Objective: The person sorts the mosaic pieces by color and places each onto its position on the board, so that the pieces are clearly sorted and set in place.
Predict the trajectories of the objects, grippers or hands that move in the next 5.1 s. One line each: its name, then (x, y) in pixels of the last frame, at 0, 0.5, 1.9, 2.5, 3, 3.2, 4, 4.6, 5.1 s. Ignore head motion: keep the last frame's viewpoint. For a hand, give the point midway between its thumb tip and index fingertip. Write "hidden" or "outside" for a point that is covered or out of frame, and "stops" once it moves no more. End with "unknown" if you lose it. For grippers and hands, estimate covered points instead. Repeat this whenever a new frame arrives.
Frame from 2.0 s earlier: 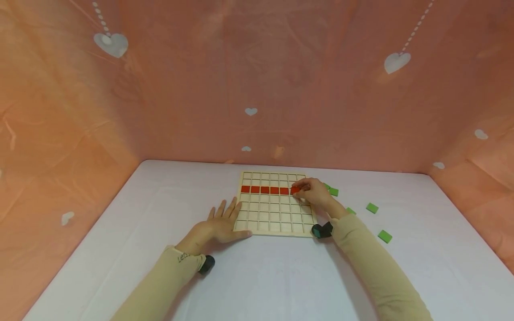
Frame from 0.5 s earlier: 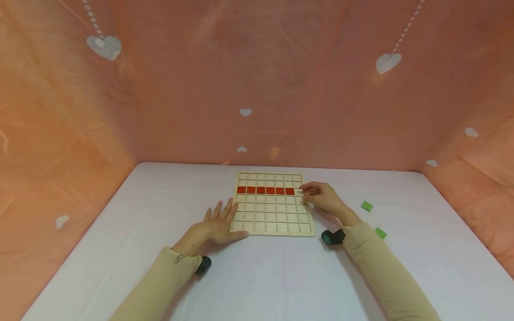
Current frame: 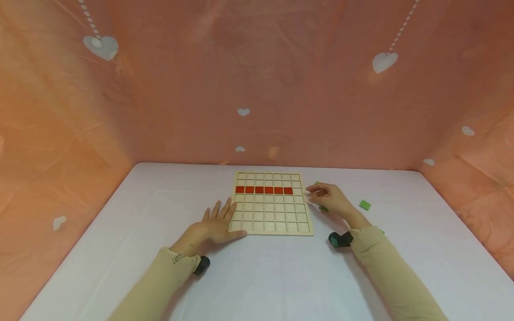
green square tile: (323, 208) (323, 208) (324, 207) (317, 203) (302, 199) (297, 198) (283, 197) (272, 195) (262, 194)
right hand: (305, 195) (314, 198) (320, 208) (313, 202) (298, 199) (294, 198) (278, 198) (266, 196) (257, 196)

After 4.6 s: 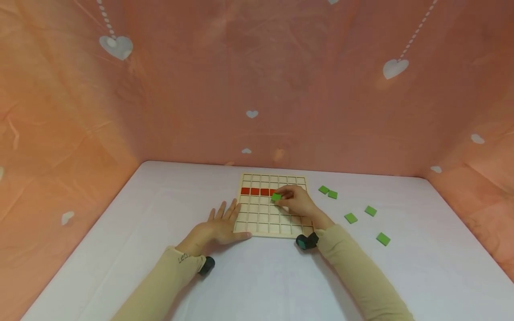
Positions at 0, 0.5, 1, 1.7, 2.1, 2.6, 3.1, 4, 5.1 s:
green square tile: (276, 197) (267, 196) (258, 197) (250, 198) (248, 198) stops
right hand: (271, 198) (261, 198) (253, 198) (245, 199) (244, 199) (242, 198) (244, 199) (254, 200) (279, 200)

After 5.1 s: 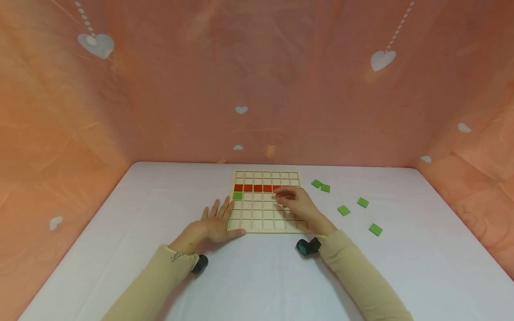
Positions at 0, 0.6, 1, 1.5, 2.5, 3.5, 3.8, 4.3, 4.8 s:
green square tile: (316, 184) (316, 184) hidden hidden (316, 183) (316, 185) (316, 185) (311, 184) (305, 185)
right hand: (273, 197) (288, 191) (298, 189) (307, 185) (313, 182) (314, 183) (314, 184) (308, 184) (301, 186)

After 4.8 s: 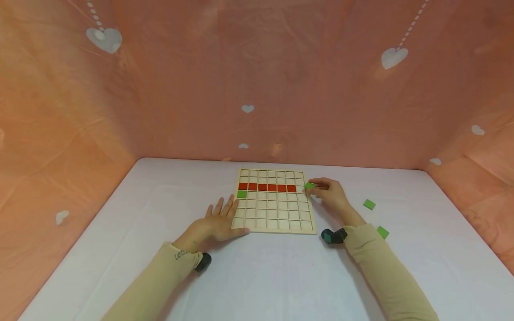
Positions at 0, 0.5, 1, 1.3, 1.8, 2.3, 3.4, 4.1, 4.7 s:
green square tile: (310, 185) (301, 186) (292, 185) (287, 185) (276, 186) (268, 189) (255, 192) stops
right hand: (306, 186) (297, 186) (288, 185) (282, 185) (271, 186) (262, 190) (251, 193) (249, 194) (253, 192)

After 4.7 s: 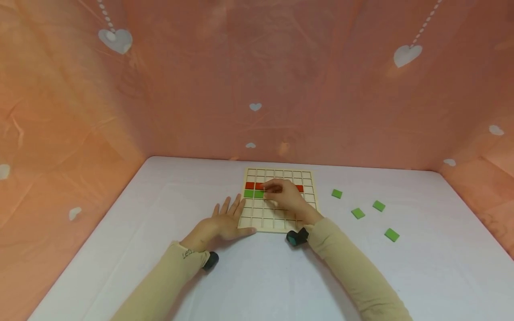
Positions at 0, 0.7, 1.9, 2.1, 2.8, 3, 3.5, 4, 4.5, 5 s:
green square tile: (337, 193) (337, 193) hidden hidden hidden hidden (337, 193) (336, 194) (331, 195) (322, 193)
right hand: (259, 191) (276, 188) (304, 189) (309, 189) (324, 190) (328, 190) (332, 192) (334, 195) (329, 196) (320, 194)

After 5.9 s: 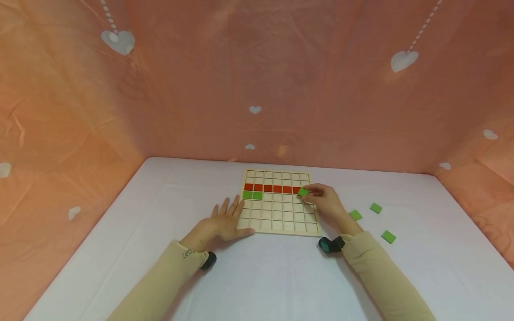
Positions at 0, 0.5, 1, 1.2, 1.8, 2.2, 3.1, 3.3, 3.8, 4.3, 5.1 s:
green square tile: (303, 192) (295, 192) (288, 192) (284, 192) (273, 192) (269, 195) stops
right hand: (301, 193) (292, 193) (284, 192) (280, 193) (268, 194) (266, 196) (269, 196) (273, 196) (286, 196) (300, 198) (323, 199)

